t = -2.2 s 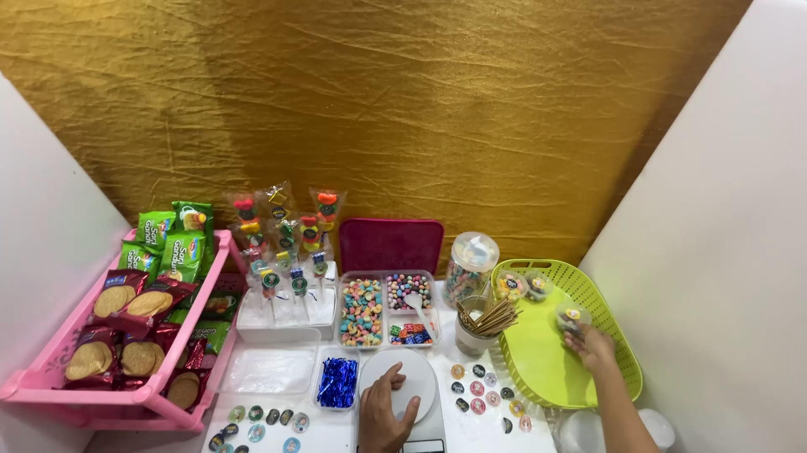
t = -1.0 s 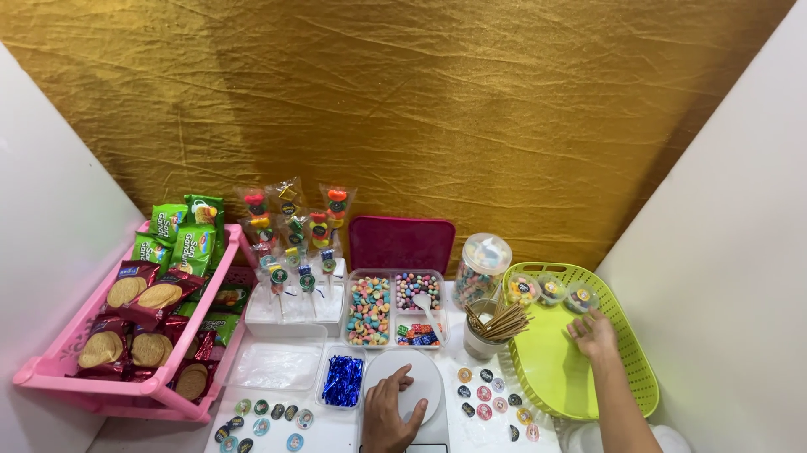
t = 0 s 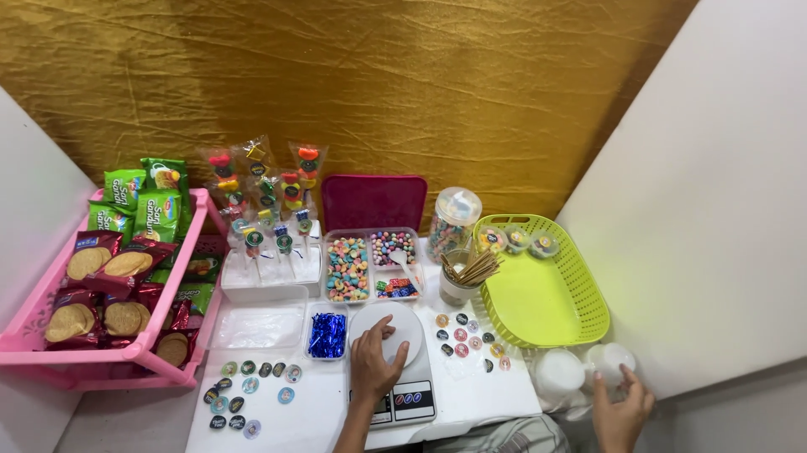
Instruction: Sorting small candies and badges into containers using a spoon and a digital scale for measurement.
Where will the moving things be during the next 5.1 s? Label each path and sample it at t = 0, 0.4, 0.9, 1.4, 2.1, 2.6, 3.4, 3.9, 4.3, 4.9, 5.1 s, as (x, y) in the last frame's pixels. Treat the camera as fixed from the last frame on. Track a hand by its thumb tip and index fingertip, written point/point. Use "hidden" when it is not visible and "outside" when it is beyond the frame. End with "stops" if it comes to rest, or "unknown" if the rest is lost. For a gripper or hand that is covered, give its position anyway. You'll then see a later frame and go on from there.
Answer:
clear plastic cup with hinged lid: (614, 362) (616, 369) (631, 367) (627, 375) (403, 371) (407, 346) (383, 342) stops
left hand: (405, 344)/(390, 317) (405, 346)/(391, 320) (405, 346)/(391, 319) (406, 348)/(392, 321) (417, 371)/(404, 332) (388, 351)/(397, 337) (358, 346)/(355, 318) (363, 346)/(335, 320) (365, 348)/(331, 321) (373, 348)/(330, 322) (373, 346)/(330, 322)
right hand: (597, 378)/(624, 366) (600, 370)/(634, 367) (614, 370)/(658, 368) (632, 378)/(648, 359) (423, 333)/(429, 330) (424, 344)/(427, 313) (404, 328)/(401, 324) (409, 299)/(413, 280) (418, 297)/(417, 286) (421, 301)/(425, 283) (420, 298)/(422, 281)

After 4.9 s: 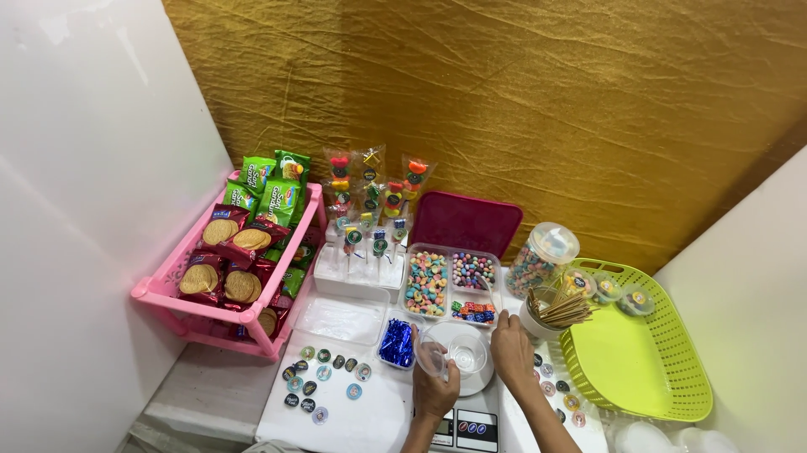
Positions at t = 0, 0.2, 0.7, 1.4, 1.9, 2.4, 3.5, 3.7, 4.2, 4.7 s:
small translucent plastic spoon: (489, 292) (488, 290) (476, 313) (450, 298) (453, 295) (455, 293) (481, 347) (478, 352) (486, 329) (450, 302)
right hand: (501, 329)/(507, 310) (502, 325)/(505, 308) (522, 318)/(508, 310) (460, 312)/(458, 299) (472, 309)/(468, 298) (485, 306)/(478, 298) (513, 378)/(506, 359) (510, 381)/(501, 365) (517, 353)/(511, 338) (464, 313)/(463, 302)

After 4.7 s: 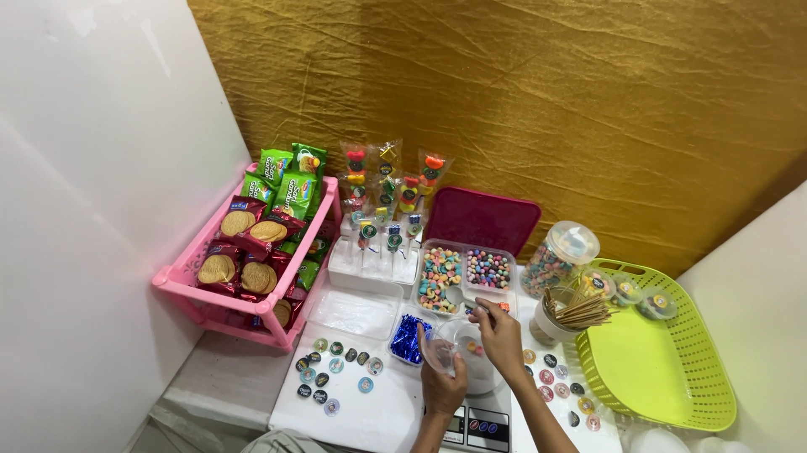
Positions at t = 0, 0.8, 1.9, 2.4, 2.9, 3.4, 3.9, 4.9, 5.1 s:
small translucent plastic spoon: (464, 299) (474, 298) (481, 307) (465, 291) (466, 292) (468, 290) (468, 290) (498, 340) (503, 327)
right hand: (478, 312)/(477, 300) (510, 313)/(501, 305) (506, 322)/(500, 308) (487, 302)/(480, 292) (494, 294)/(483, 289) (497, 294)/(487, 288) (499, 294)/(487, 290) (532, 365)/(526, 351) (540, 351)/(534, 333)

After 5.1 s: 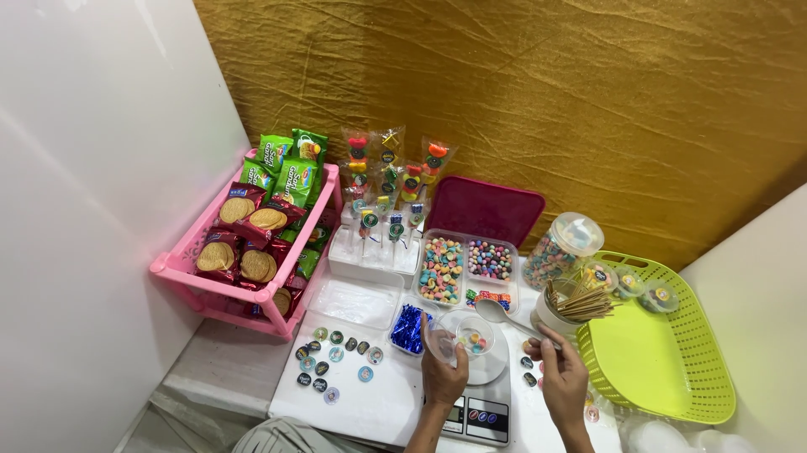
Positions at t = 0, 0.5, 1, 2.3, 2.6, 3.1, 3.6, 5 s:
small translucent plastic spoon: (507, 320) (448, 282) (460, 291) (467, 288) (468, 286) (464, 285) (465, 284) (489, 345)
right hand: (545, 344)/(539, 326) (467, 299)/(460, 286) (480, 314)/(469, 299) (490, 294)/(483, 288) (497, 294)/(489, 287) (490, 294)/(484, 287) (494, 294)/(488, 289) (517, 366)/(512, 353)

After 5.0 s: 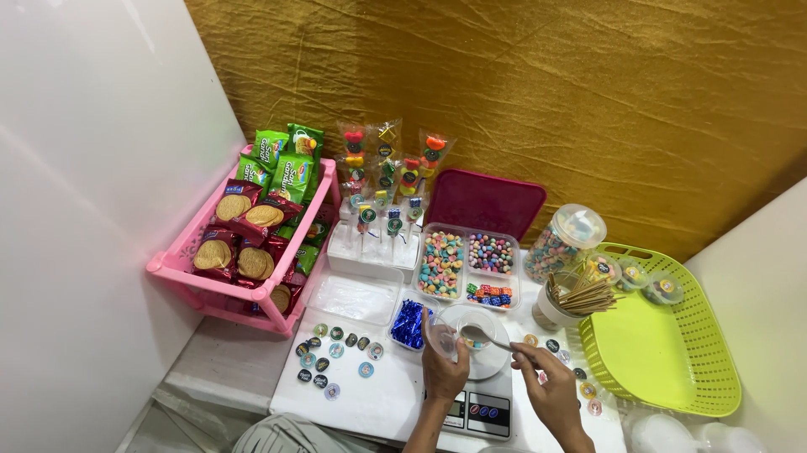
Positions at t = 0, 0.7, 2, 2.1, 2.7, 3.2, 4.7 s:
small translucent plastic spoon: (489, 340) (487, 297) (462, 273) (462, 274) (480, 277) (502, 326) (465, 280)
right hand: (517, 361)/(512, 348) (511, 315)/(508, 297) (484, 280)/(478, 273) (483, 280)/(478, 273) (513, 288)/(505, 281) (535, 347)/(533, 330) (488, 287)/(481, 278)

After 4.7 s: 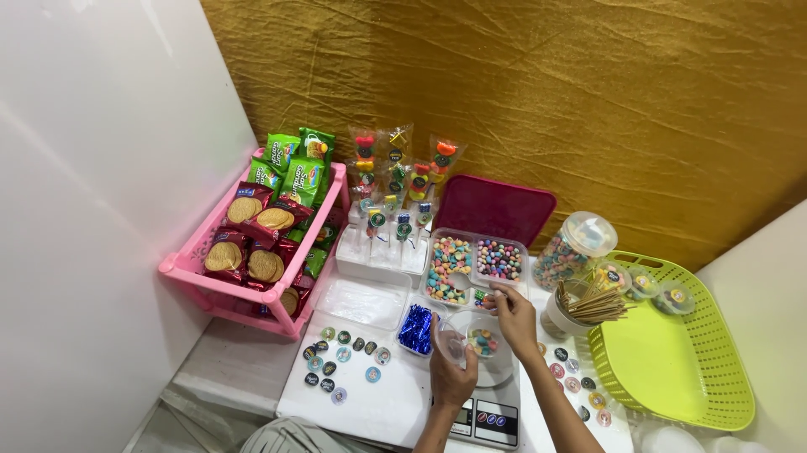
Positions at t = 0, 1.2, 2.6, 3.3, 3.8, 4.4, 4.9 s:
small translucent plastic spoon: (474, 287) (517, 333) (513, 339) (464, 289) (474, 281) (468, 282) (459, 288)
right hand: (497, 295)/(491, 285) (550, 348)/(543, 335) (540, 367)/(533, 351) (480, 304)/(474, 290) (491, 295)/(486, 281) (485, 298)/(480, 283) (481, 313)/(465, 295)

